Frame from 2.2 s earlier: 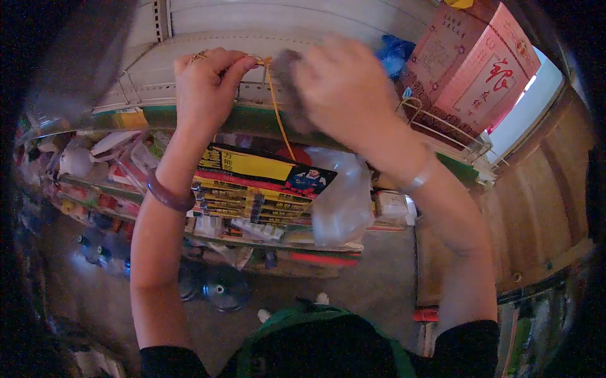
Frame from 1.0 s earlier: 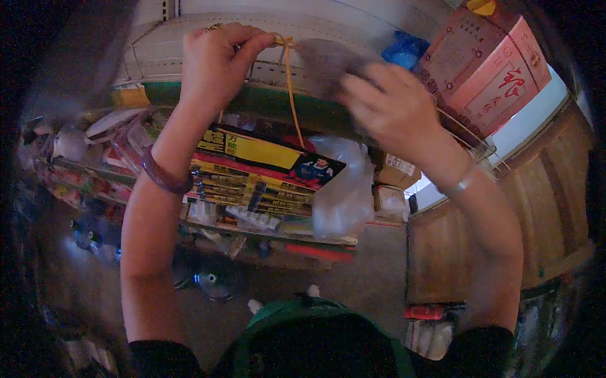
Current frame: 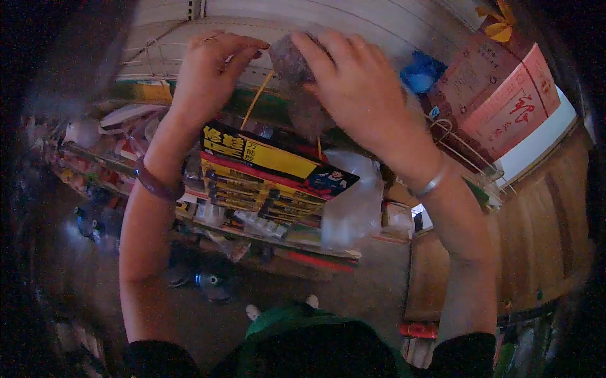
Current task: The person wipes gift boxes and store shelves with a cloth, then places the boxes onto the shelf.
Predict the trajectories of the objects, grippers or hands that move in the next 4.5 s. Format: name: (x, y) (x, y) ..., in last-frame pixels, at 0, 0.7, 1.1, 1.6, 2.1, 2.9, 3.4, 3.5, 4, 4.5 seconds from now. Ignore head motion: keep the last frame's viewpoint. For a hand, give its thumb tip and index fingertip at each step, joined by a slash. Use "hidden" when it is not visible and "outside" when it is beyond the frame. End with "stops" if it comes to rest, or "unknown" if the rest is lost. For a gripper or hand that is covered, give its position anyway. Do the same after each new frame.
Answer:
gray cleaning cloth: (298, 80) (305, 25) (428, 144) (537, 211) (490, 175) (511, 169) (512, 174) (520, 178) (506, 193) (504, 194)
left hand: (253, 49)/(260, 41) (243, 46)/(247, 39) (386, 99)/(396, 90) (408, 110)/(411, 106) (426, 121)/(421, 115) (426, 119)/(421, 114) (422, 116)/(417, 110) (426, 119)/(422, 112) (422, 118)/(420, 113) (421, 117)/(417, 112)
right hand: (318, 73)/(305, 39) (321, 14)/(330, 1) (441, 138)/(452, 114) (531, 206)/(548, 196) (495, 167)/(504, 157) (519, 166)/(514, 163) (529, 166)/(520, 163) (531, 175)/(528, 170) (510, 183)/(512, 180) (506, 194)/(508, 179)

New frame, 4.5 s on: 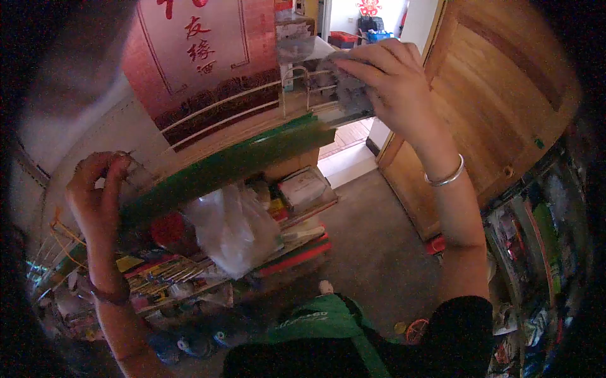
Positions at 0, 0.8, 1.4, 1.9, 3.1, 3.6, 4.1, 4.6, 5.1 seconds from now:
gray cleaning cloth: (352, 87) (349, 88) (372, 99) (285, 100) (362, 56) (286, 103) (307, 94) (317, 99) (312, 101)
right hand: (361, 82)/(336, 64) (360, 80)/(329, 66) (376, 77)/(354, 63) (285, 99)/(291, 60) (380, 45)/(371, 16) (284, 87)/(279, 64) (309, 91)/(313, 53) (306, 91)/(308, 59) (307, 94)/(311, 60)

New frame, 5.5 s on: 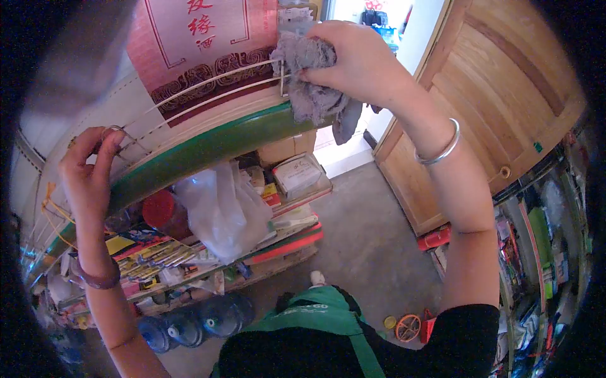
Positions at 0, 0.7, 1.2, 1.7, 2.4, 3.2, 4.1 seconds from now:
gray cleaning cloth: (314, 83) (397, 79) (303, 86) (328, 91) (342, 81) (382, 86) (412, 74)
right hand: (307, 75)/(311, 43) (389, 70)/(403, 53) (321, 96)/(300, 70) (345, 110)/(328, 88) (350, 81)/(347, 67) (385, 74)/(389, 64) (429, 48)/(421, 28)

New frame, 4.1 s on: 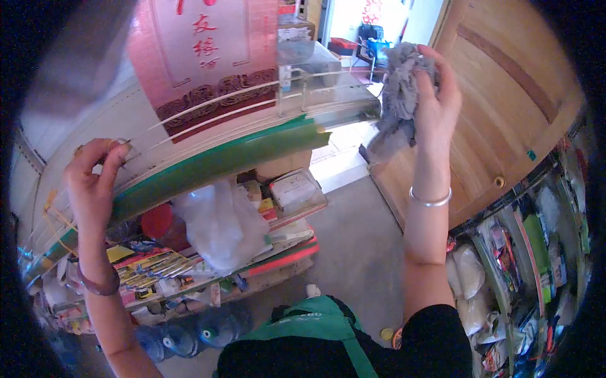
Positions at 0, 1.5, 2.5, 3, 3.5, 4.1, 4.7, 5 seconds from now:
gray cleaning cloth: (402, 94) (167, 158) (136, 167) (127, 167) (76, 249) (160, 129) (103, 102) (153, 138)
left hand: (120, 148)/(115, 147) (122, 151)/(118, 147) (90, 173)/(91, 168) (93, 171)/(94, 163) (44, 263)/(48, 229) (129, 140)/(142, 119) (97, 101)/(95, 89) (133, 147)/(135, 128)
right hand: (419, 68)/(412, 49) (172, 133)/(153, 127) (138, 146)/(121, 131) (126, 140)/(110, 128) (100, 280)/(47, 233) (199, 111)/(193, 102) (196, 112)/(191, 105) (194, 111)/(188, 103)

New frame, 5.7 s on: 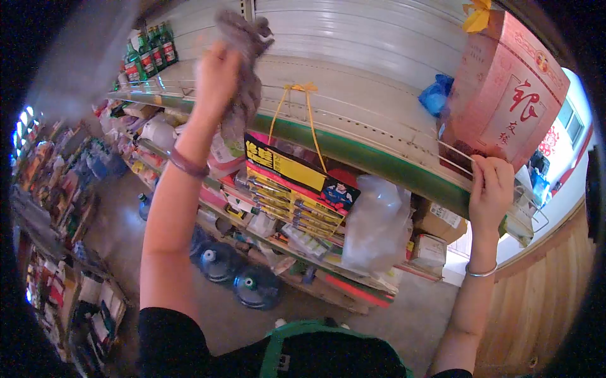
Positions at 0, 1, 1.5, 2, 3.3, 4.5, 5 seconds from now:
gray cleaning cloth: (242, 71) (262, 95) (271, 84) (268, 90) (281, 94) (288, 90) (315, 98)
left hand: (237, 54)/(238, 52) (251, 87)/(257, 79) (257, 91)/(267, 79) (267, 120)/(280, 102) (280, 122)/(292, 102) (297, 113)/(305, 101) (318, 116)/(325, 107)

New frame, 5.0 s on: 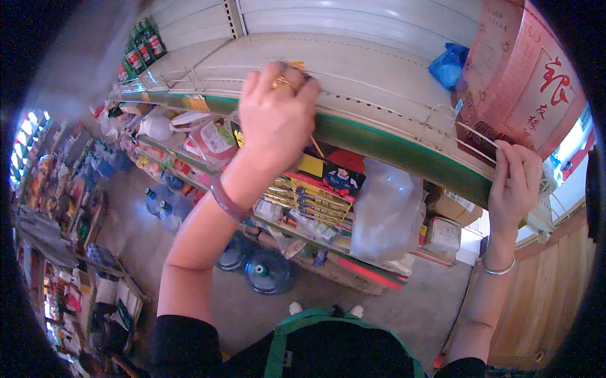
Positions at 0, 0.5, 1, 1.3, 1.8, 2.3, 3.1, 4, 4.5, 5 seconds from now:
gray cleaning cloth: (303, 76) (322, 84) (389, 87) (375, 108) (436, 151) (455, 151) (464, 127) (402, 60) (447, 116) (455, 130)
left hand: (310, 96)/(316, 84) (312, 99)/(319, 88) (418, 127)/(439, 103) (374, 84)/(384, 65) (460, 96)/(447, 92) (465, 134)/(469, 126) (460, 113)/(472, 100) (406, 20)/(402, 16) (446, 84)/(432, 77) (436, 107)/(447, 88)

